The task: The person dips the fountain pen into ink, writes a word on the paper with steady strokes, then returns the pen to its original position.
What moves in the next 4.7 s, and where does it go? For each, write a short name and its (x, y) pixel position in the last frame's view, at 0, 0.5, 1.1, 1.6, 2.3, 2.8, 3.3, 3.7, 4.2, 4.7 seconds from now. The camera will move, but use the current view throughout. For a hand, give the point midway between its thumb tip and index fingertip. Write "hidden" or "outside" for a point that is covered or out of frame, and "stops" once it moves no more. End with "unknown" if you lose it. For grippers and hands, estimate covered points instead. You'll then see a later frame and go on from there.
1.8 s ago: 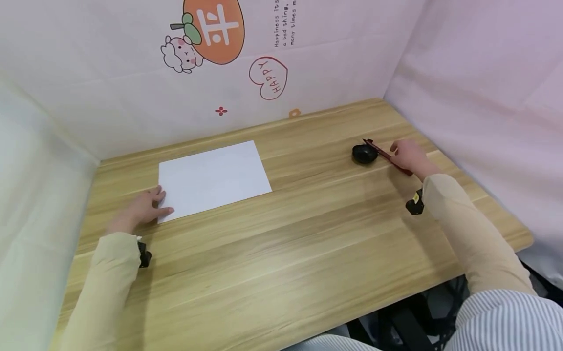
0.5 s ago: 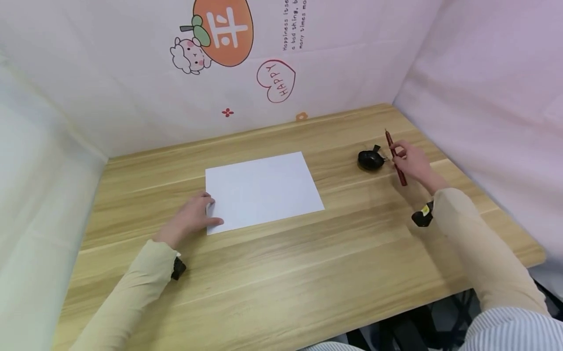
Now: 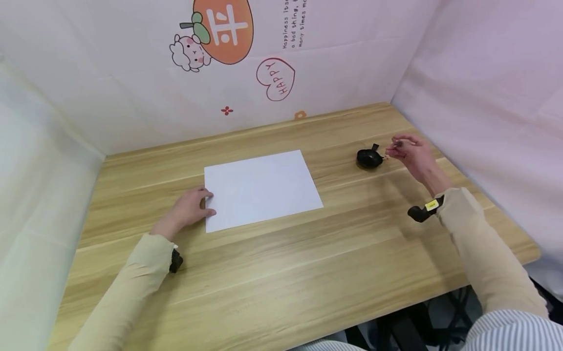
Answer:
dark red fountain pen: (398, 144) (410, 136) (401, 152) (400, 155) (330, 139) (246, 159) (242, 163) (244, 163) (254, 161) (261, 160)
right hand: (399, 140) (399, 138) (389, 152) (388, 155) (319, 139) (243, 160) (238, 165) (239, 165) (249, 163) (257, 162)

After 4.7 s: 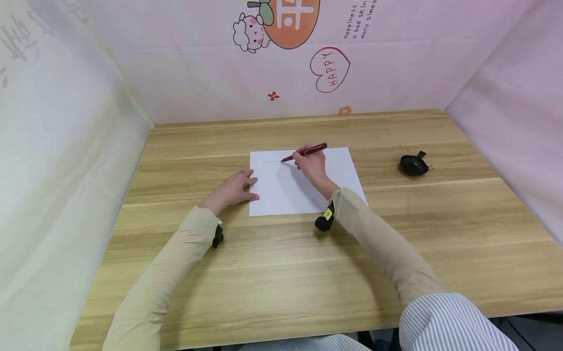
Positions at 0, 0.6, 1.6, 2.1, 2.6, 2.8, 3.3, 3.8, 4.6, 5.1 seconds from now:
dark red fountain pen: (305, 152) (313, 152) (332, 152) (342, 152) (350, 152) (352, 152) (360, 153) (367, 153) (375, 153) (370, 145)
right hand: (301, 154) (309, 152) (328, 152) (337, 152) (345, 152) (348, 152) (354, 152) (361, 152) (370, 154) (363, 145)

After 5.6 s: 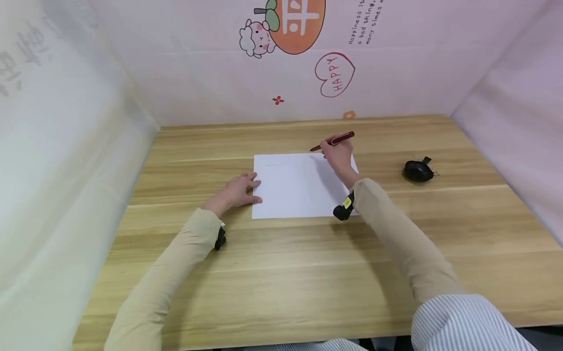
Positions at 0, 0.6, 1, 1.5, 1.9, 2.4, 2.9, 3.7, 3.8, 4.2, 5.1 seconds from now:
dark red fountain pen: (333, 141) (327, 146) (328, 147) (330, 151) (331, 153) (332, 154) (333, 157) (335, 161) (336, 162) (336, 165) (336, 171)
right hand: (330, 143) (324, 147) (324, 148) (326, 151) (327, 153) (328, 155) (329, 157) (330, 163) (330, 163) (330, 166) (330, 173)

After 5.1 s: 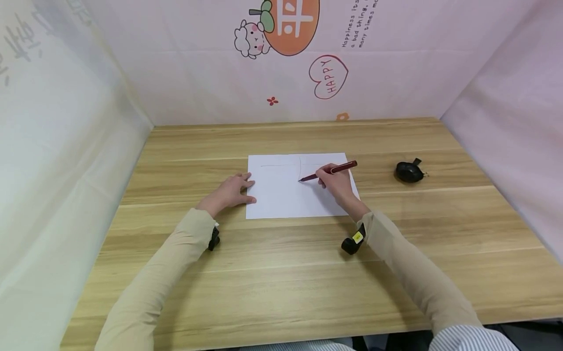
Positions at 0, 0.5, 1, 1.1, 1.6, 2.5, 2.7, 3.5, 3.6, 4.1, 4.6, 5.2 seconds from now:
dark red fountain pen: (329, 172) (328, 175) (327, 179) (327, 180) (325, 184) (320, 192) (319, 192) (317, 196) (316, 197) (319, 191) (329, 154) (326, 156)
right hand: (323, 173) (322, 176) (321, 180) (321, 181) (319, 184) (313, 194) (313, 195) (310, 199) (309, 199) (312, 191) (324, 154) (322, 157)

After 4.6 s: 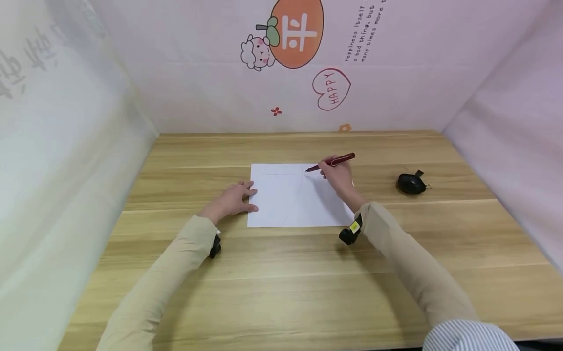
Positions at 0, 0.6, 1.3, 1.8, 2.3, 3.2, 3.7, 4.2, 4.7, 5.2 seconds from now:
dark red fountain pen: (331, 163) (328, 165) (331, 168) (333, 168) (333, 168) (337, 171) (340, 173) (343, 176) (346, 178) (348, 180)
right hand: (326, 163) (324, 166) (326, 169) (328, 170) (328, 170) (331, 173) (334, 176) (338, 178) (341, 181) (343, 183)

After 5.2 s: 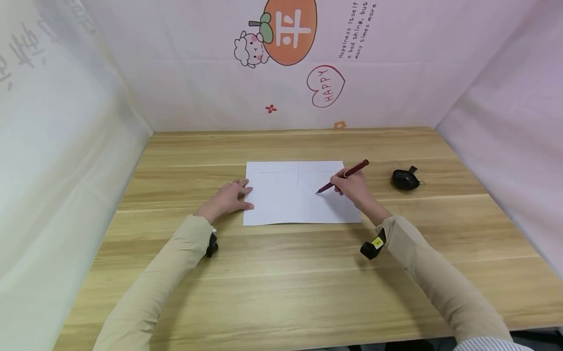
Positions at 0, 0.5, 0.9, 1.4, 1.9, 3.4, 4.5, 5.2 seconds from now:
dark red fountain pen: (343, 177) (345, 179) (348, 181) (350, 182) (353, 184) (360, 188) (365, 191) (368, 192)
right hand: (338, 180) (340, 182) (342, 184) (345, 186) (348, 188) (355, 194) (362, 197) (364, 199)

